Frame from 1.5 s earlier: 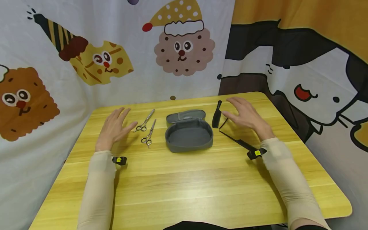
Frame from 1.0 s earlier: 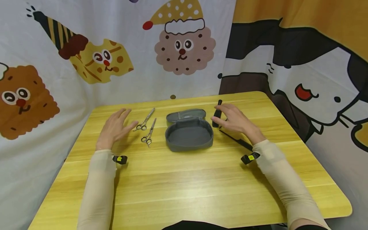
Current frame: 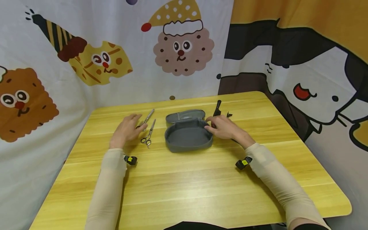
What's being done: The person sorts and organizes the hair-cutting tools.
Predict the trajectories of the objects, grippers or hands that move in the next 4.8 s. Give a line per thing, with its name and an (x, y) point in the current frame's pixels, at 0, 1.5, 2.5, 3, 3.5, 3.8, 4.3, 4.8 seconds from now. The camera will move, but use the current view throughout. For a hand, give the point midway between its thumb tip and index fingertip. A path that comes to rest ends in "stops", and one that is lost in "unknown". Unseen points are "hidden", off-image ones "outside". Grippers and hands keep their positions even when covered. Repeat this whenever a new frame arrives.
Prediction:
left hand: (144, 120) (143, 131) (141, 134) (141, 133) (141, 133) (141, 133) (141, 131) (142, 125)

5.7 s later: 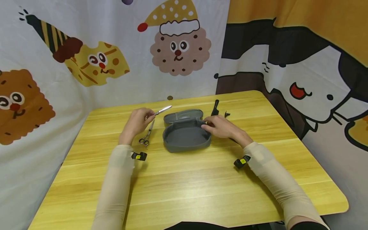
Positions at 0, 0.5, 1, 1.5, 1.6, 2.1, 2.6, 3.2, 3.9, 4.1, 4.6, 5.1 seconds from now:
silver hair scissors: (158, 113) (162, 113) (162, 115) (160, 116) (160, 116) (162, 117) (163, 117) (165, 116) (170, 115) (171, 115) (174, 114) (175, 114)
left hand: (154, 116) (160, 116) (159, 118) (157, 117) (158, 118) (158, 118) (160, 118) (162, 117) (169, 116) (170, 116) (173, 115) (173, 114)

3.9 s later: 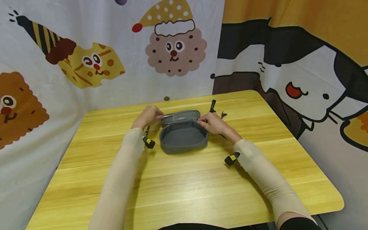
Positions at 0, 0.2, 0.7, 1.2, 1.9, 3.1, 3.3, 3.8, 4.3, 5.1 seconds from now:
silver hair scissors: (167, 116) (168, 116) (171, 115) (172, 115) (173, 114) (174, 114) (174, 114) (175, 114) (175, 115) (172, 115)
left hand: (165, 117) (166, 117) (169, 116) (170, 115) (172, 115) (172, 114) (171, 114) (174, 114) (174, 114) (168, 116)

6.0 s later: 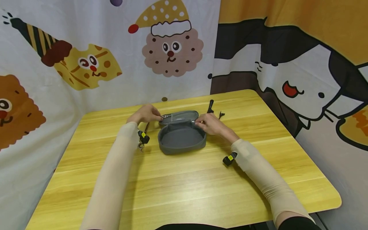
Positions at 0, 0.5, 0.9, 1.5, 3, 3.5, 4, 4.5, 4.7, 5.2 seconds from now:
left hand: (162, 118) (165, 116) (169, 116) (171, 116) (171, 108) (166, 107) (151, 112) (137, 124) (138, 129) (141, 135)

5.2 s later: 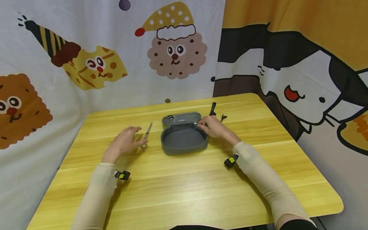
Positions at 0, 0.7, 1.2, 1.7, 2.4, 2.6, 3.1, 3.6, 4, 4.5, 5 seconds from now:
left hand: (144, 135) (144, 144) (143, 147) (144, 146) (143, 148) (142, 147) (142, 148) (140, 149) (141, 149) (141, 148) (138, 146)

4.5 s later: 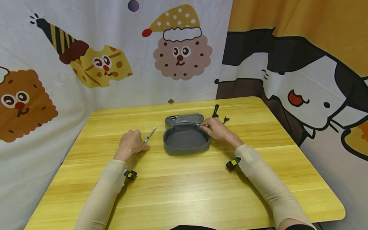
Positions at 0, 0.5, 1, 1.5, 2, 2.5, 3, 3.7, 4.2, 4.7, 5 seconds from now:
silver hair scissors: (147, 139) (144, 138) (145, 136) (147, 130) (158, 125) (172, 121) (176, 128) (181, 131) (181, 132) (182, 130) (184, 126)
left hand: (143, 147) (141, 145) (141, 145) (142, 140) (151, 136) (162, 133) (167, 137) (169, 140) (170, 140) (174, 135) (180, 129)
right hand: (200, 127) (201, 128) (201, 127) (201, 126) (202, 119) (197, 112) (185, 126) (186, 132) (186, 132) (188, 130) (190, 126)

